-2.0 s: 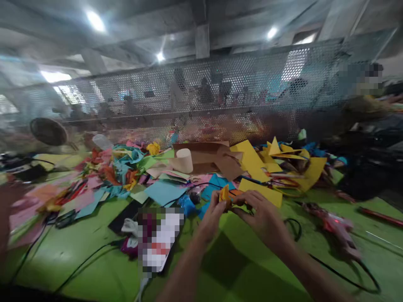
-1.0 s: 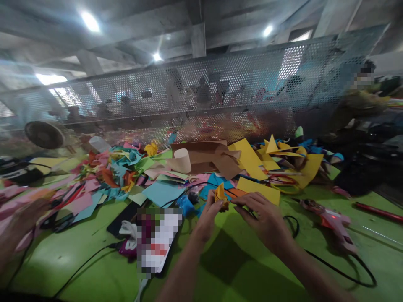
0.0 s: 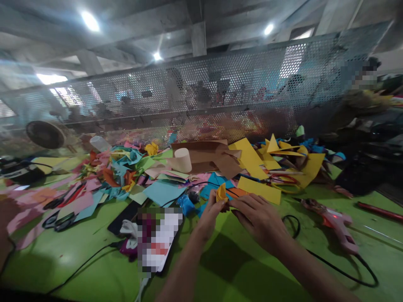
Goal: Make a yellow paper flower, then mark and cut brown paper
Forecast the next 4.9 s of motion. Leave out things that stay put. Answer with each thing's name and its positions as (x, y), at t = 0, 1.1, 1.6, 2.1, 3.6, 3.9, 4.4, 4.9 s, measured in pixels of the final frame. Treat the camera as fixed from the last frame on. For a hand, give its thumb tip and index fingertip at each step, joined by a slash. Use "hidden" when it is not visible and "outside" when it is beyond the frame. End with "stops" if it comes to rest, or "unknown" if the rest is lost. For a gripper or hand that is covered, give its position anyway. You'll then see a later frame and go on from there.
pink hot glue gun: (333, 220) (333, 220) (333, 220) (344, 205) (259, 207) stops
right hand: (234, 208)/(228, 206) (254, 203)/(247, 197) unknown

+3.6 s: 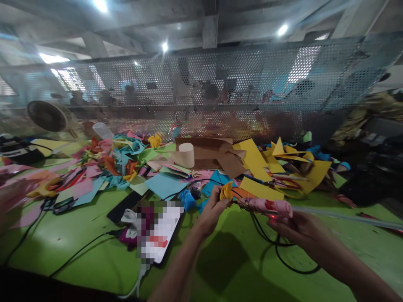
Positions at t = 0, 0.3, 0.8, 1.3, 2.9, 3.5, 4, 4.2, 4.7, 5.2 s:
pink hot glue gun: (269, 208) (271, 208) (268, 208) (268, 210) (352, 236) stops
right hand: (265, 219)/(269, 226) (266, 218)/(266, 220) (263, 219)/(262, 217) (265, 221)/(264, 220) (343, 224)/(335, 219) (239, 203)/(235, 205) (240, 203)/(237, 206) (241, 203)/(236, 207) (242, 202)/(236, 207) (242, 204)/(237, 204)

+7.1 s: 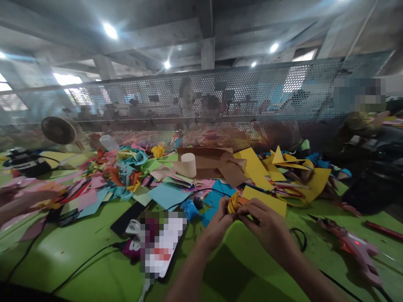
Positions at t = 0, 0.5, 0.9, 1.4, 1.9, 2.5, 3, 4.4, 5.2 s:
left hand: (237, 215)/(237, 206) (240, 222)/(239, 209) (238, 223)/(238, 209) (242, 216)/(240, 205) (237, 213)/(235, 207) (233, 212)/(233, 207) (235, 214)/(235, 208) (232, 213)/(233, 206) (230, 212)/(231, 206)
right hand: (240, 212)/(238, 216) (240, 213)/(239, 218) (240, 214)/(238, 218) (241, 214)/(239, 219) (244, 215)/(238, 215) (248, 213)/(243, 213) (240, 213)/(237, 213) unknown

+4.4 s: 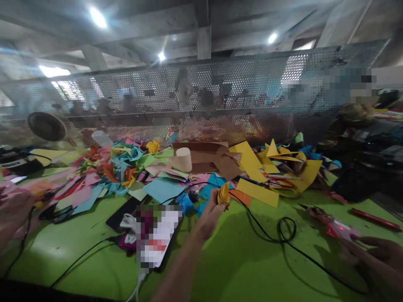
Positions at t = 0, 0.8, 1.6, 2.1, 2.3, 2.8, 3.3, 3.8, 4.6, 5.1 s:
pink hot glue gun: hidden hidden (267, 208) (266, 207) (266, 208) (264, 209) (265, 209) (263, 211) (325, 206) (333, 235)

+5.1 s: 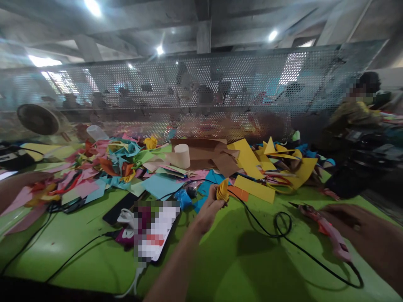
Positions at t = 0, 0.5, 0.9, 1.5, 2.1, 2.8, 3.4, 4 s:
left hand: (224, 202)/(225, 195) (224, 204)/(226, 196) (226, 204)/(227, 196) (225, 206)/(227, 196) (225, 206)/(226, 194) (225, 205)/(225, 194) (224, 196)/(225, 183) (237, 206)/(234, 192)
right hand: (322, 219)/(319, 215) (234, 199)/(227, 201) (234, 200)/(230, 201) (233, 201)/(232, 203) (232, 201)/(233, 205) (234, 201)/(232, 202) (224, 208)/(226, 201) (229, 208)/(225, 193)

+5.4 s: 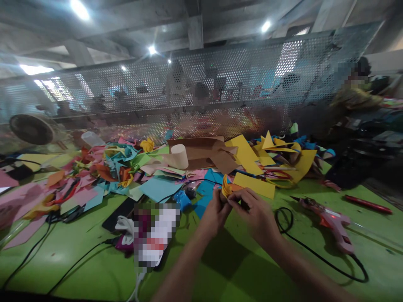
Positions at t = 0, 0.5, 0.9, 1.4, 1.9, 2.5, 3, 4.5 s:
left hand: (232, 201)/(227, 198) (227, 195)/(227, 193) (224, 193)/(226, 192) (221, 193)/(224, 198) stops

